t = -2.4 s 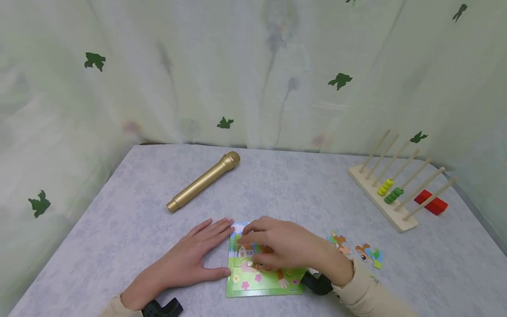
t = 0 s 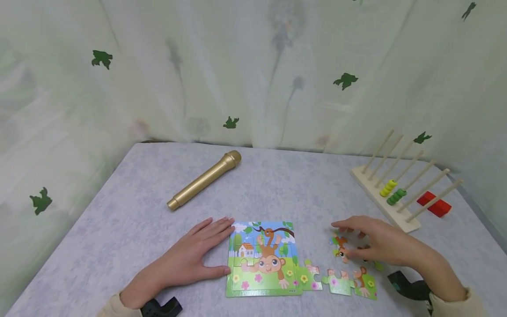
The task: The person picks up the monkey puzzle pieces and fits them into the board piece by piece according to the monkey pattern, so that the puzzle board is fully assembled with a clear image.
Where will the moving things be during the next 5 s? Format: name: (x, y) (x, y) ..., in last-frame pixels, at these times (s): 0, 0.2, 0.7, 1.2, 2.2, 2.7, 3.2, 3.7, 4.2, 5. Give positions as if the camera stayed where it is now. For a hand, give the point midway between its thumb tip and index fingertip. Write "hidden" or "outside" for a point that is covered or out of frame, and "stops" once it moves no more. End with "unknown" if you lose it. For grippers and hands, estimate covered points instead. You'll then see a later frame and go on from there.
puzzle piece with monkey eye and body: (341, 248) (341, 248) (342, 247) (341, 248) (336, 246) (334, 244) (329, 239) (318, 235) (308, 233) (293, 240)
right hand: (330, 240) (331, 243) (331, 245) (330, 246) (328, 243) (327, 242) (320, 237) (310, 233) (301, 231) (287, 238)

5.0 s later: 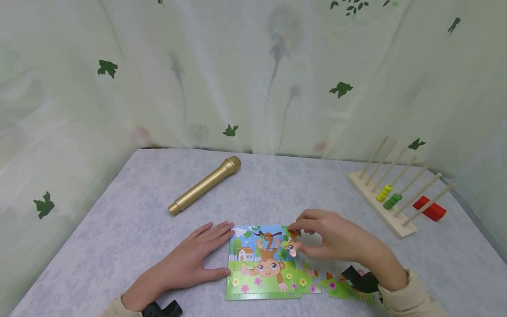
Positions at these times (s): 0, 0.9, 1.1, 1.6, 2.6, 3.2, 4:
puzzle piece with monkey eye and body: (292, 242) (273, 250) (269, 253) (265, 258) stops
right hand: (286, 240) (269, 248) (265, 252) (259, 259) (257, 261) (258, 256) (286, 244)

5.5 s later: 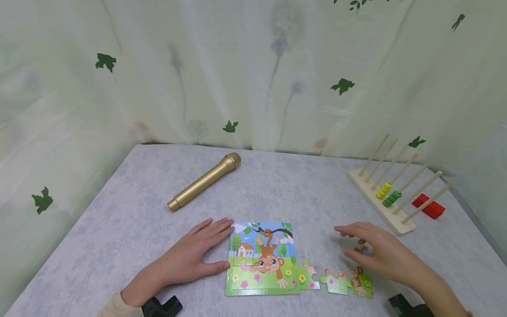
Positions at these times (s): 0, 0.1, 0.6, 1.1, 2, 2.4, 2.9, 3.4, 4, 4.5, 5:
puzzle piece with monkey eye, ear and blue sky: (368, 257) (368, 257) (368, 257) (368, 256) (368, 256) (366, 254) (363, 250) (355, 246) (340, 240) (329, 239) (318, 241)
right hand: (331, 243) (333, 244) (344, 250) (352, 255) (357, 257) (355, 255) (353, 251) (346, 246) (332, 241) (321, 239) (311, 242)

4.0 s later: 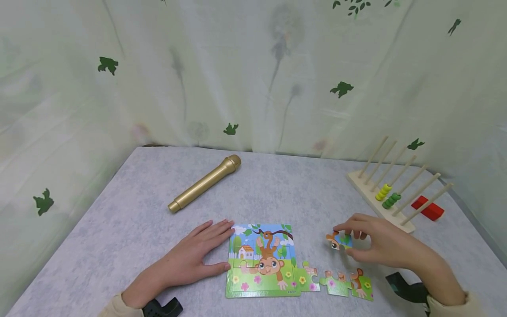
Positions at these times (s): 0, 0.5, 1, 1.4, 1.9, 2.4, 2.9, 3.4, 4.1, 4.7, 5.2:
puzzle piece with monkey eye, ear and blue sky: (340, 241) (329, 240) (318, 242) (309, 244) (301, 248) (293, 252) (288, 253) (282, 257) stops
right hand: (332, 242) (322, 241) (311, 243) (303, 244) (293, 247) (286, 250) (281, 253) (273, 258) (271, 257) (270, 257) (276, 253)

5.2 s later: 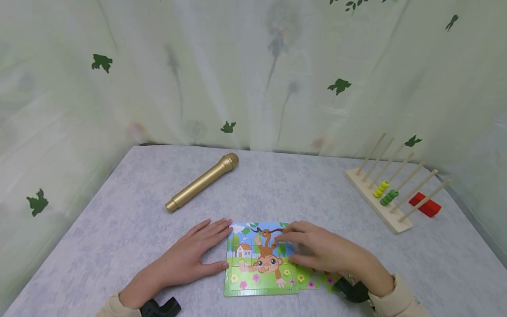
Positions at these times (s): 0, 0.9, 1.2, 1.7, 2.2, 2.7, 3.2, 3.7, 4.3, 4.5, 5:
green corner puzzle piece with yellow and pink flowers: (305, 278) (305, 278) (306, 276) (306, 272) (306, 266) (306, 264) (302, 261) (292, 259) (278, 262) (271, 265) (254, 274)
right hand: (274, 251) (291, 268) (292, 270) (294, 268) (296, 265) (296, 265) (290, 261) (282, 260) (266, 263) (260, 264) (245, 272)

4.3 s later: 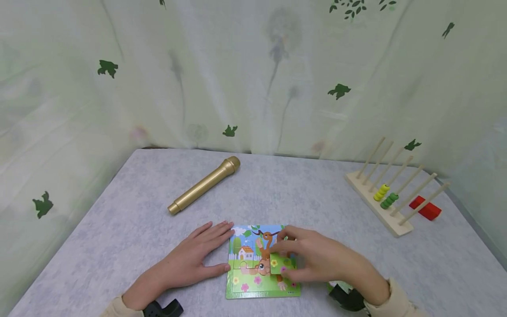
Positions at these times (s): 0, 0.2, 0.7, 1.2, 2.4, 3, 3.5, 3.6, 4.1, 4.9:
green corner puzzle piece with yellow and pink flowers: (280, 263) (273, 267) (256, 275) (247, 282) (242, 281) stops
right hand: (268, 265) (262, 266) (247, 274) (239, 280) (235, 281) (240, 279) (258, 271) (263, 270) (284, 264) (305, 271)

